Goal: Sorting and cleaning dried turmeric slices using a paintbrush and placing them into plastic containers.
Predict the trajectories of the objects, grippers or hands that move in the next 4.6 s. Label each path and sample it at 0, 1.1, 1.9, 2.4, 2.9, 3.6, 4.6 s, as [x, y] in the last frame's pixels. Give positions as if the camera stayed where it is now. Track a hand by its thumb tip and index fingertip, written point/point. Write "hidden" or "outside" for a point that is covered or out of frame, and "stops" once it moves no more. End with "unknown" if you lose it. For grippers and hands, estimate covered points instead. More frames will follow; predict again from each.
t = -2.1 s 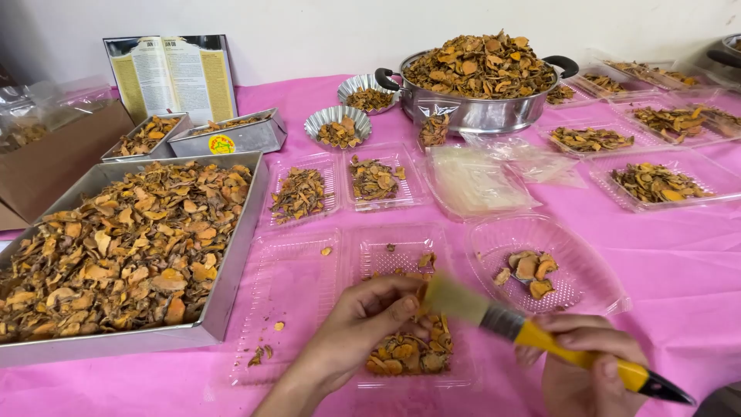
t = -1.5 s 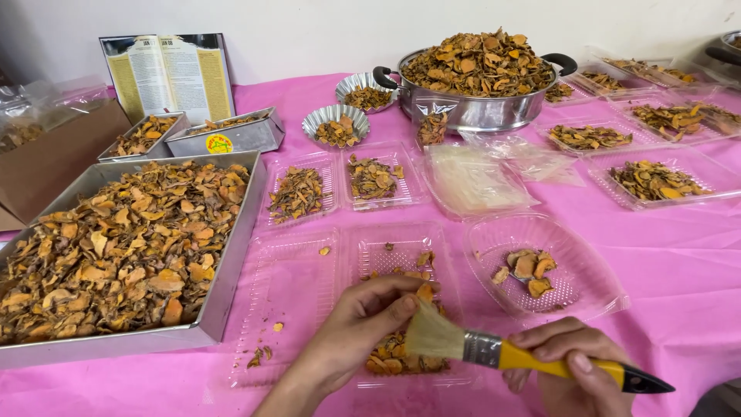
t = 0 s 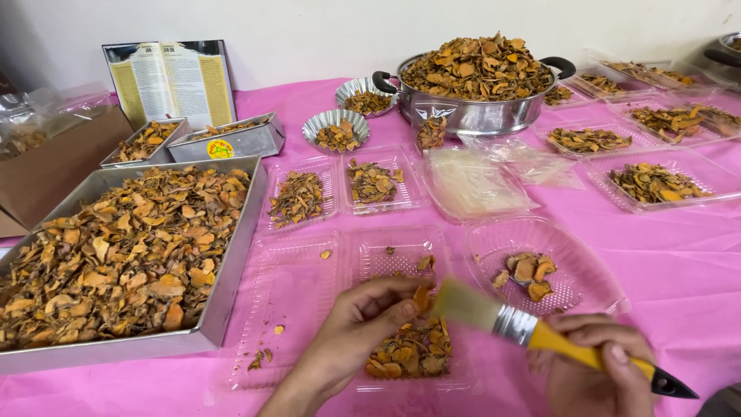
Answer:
yellow-handled paintbrush: [542, 335] [513, 355] [517, 364] [500, 361] [498, 352] [536, 318] [635, 318]
dried turmeric slice: [421, 298] [417, 293] [411, 284] [416, 286] [414, 285] [423, 291] hidden
left hand: [416, 308]/[428, 282] [412, 306]/[422, 276] [407, 294]/[414, 272] [410, 297]/[418, 273] [409, 295]/[417, 274] [416, 299]/[427, 279] [466, 255]/[471, 239]
right hand: [608, 354]/[573, 345] [573, 357]/[551, 348] [579, 362]/[545, 361] [555, 365]/[524, 362] [553, 368]/[526, 360] [602, 348]/[568, 330] [698, 380]/[668, 347]

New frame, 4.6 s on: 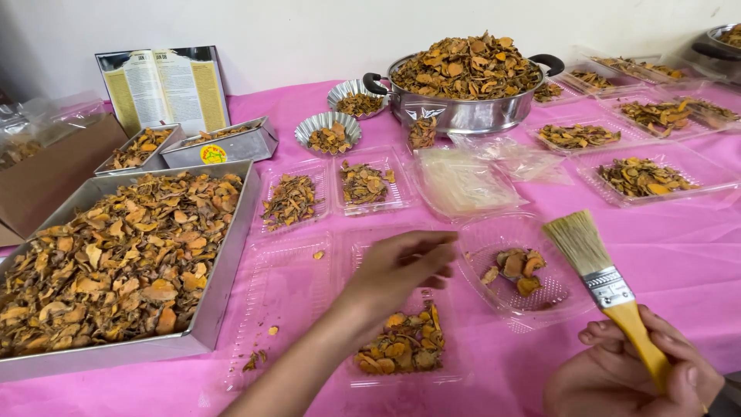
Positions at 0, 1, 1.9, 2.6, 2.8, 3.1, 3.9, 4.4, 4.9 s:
yellow-handled paintbrush: [622, 310] [605, 322] [520, 321] [509, 330] [499, 353] [507, 343] [502, 339] [503, 330] [499, 331]
broad dried turmeric slice: hidden [404, 282] [423, 273] [420, 276] [421, 281] [420, 277] [418, 277] [419, 286] [417, 283]
left hand: [450, 252]/[457, 237] [379, 335]/[401, 305] [414, 284]/[428, 263] [414, 291]/[425, 272] [416, 288]/[429, 287] [415, 283]/[428, 276] [407, 285]/[424, 271] [405, 285]/[420, 265] [407, 282]/[414, 275]
right hand: [683, 370]/[654, 339] [674, 377]/[604, 329] [579, 354]/[550, 333] [569, 353]/[537, 344] [554, 370]/[527, 356] [563, 373]/[537, 355] [560, 365]/[529, 346] [554, 350]/[530, 336] [552, 348]/[525, 336]

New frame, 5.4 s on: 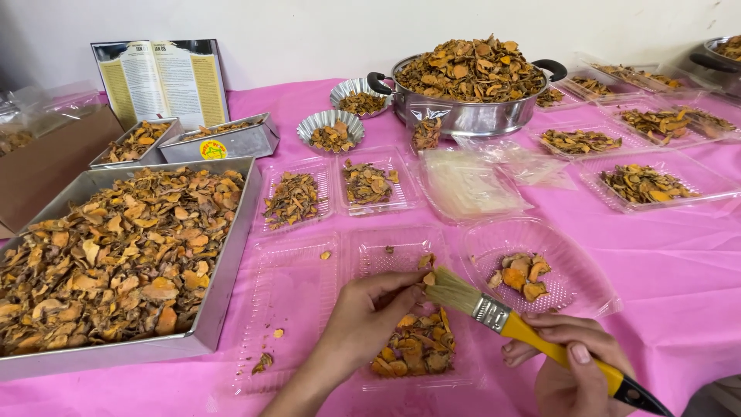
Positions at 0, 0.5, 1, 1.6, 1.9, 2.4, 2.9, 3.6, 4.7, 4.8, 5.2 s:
yellow-handled paintbrush: [516, 328] [506, 335] [511, 344] [502, 329] [489, 346] [615, 316] [629, 318] [531, 317] [514, 325] [516, 322] [523, 312]
broad dried turmeric slice: [428, 279] [427, 273] [425, 273] [428, 265] [425, 266] [434, 256] hidden hidden hidden hidden hidden
left hand: [419, 293]/[431, 272] [415, 287]/[425, 274] [409, 281]/[419, 267] [411, 280]/[420, 258] [414, 279]/[421, 258] [415, 262]/[433, 249] [460, 281]/[460, 259] [414, 297]/[414, 293] [417, 296]/[420, 290] [415, 301]/[420, 291] [417, 297]/[425, 276]
right hand: [574, 351]/[547, 333] [561, 352]/[541, 346] [567, 354]/[540, 349] [553, 347]/[531, 340] [538, 355]/[517, 345] [682, 362]/[652, 337] [695, 378]/[661, 342] [592, 334]/[564, 329] [571, 336]/[543, 332] [576, 333]/[547, 330] [587, 334]/[555, 323]

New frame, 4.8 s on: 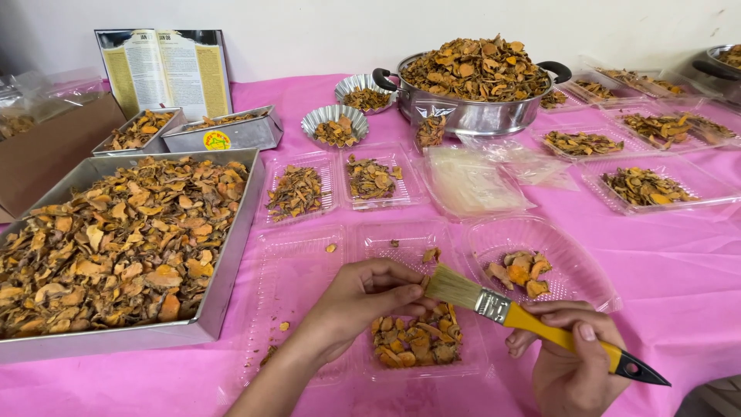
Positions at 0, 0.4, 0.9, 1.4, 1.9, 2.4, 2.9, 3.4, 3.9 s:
yellow-handled paintbrush: [519, 317] [526, 308] [527, 312] [514, 315] [523, 325] [512, 351] [532, 324] [533, 319] [520, 344]
left hand: [419, 294]/[424, 286] [421, 291]/[429, 271] stops
right hand: [577, 329]/[549, 326] [589, 330]/[557, 319] [587, 324]/[554, 321] [571, 325]/[537, 330] [584, 331]/[547, 332] [587, 320]/[534, 343] [619, 315]/[559, 324] [606, 316]/[562, 321] [592, 322]/[547, 343]

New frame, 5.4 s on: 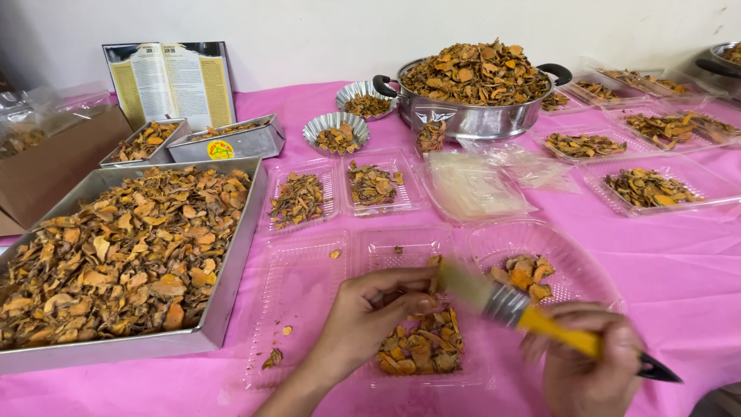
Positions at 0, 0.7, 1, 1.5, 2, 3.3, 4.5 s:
yellow-handled paintbrush: [536, 320] [541, 330] [538, 316] [538, 329] [535, 322] [543, 328] [535, 341]
small dried turmeric slice: [434, 286] [437, 291] [436, 288] [432, 293] [435, 295] [435, 305] [433, 306]
left hand: [431, 302]/[436, 271] [433, 308]/[438, 273] [432, 306]/[435, 269] [423, 302]/[435, 285] [430, 298]/[438, 284] [429, 321]/[435, 304] [427, 318]/[432, 304]
right hand: [619, 333]/[564, 330] [626, 332]/[570, 336] [623, 334]/[565, 330] [621, 321]/[565, 331] [615, 326]/[563, 328] [663, 356]/[574, 347] [643, 374]/[597, 352]

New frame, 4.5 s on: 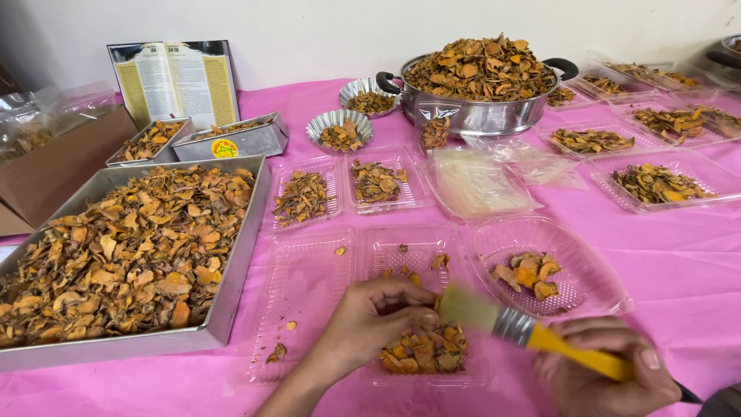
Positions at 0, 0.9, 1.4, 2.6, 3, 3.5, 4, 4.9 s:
yellow-handled paintbrush: [542, 338] [535, 351] [551, 326] [559, 328] [528, 348] [540, 329] [548, 334] [572, 372]
small dried turmeric slice: [439, 303] [441, 300] [442, 299] [443, 301] [440, 298] [436, 295] [436, 306] [432, 276]
left hand: [432, 316]/[437, 301] [435, 314]/[439, 298] [438, 314]/[443, 297] [437, 315]/[439, 297] [430, 316]/[438, 297] [432, 314]/[437, 294] [435, 324]/[438, 301] [425, 295]/[433, 278]
right hand: [652, 372]/[605, 350] [651, 366]/[579, 364] [659, 349]/[581, 336] [663, 356]/[588, 337] [626, 366]/[626, 347] [629, 346]/[567, 332] [645, 339]/[576, 339] [676, 355]/[607, 358]

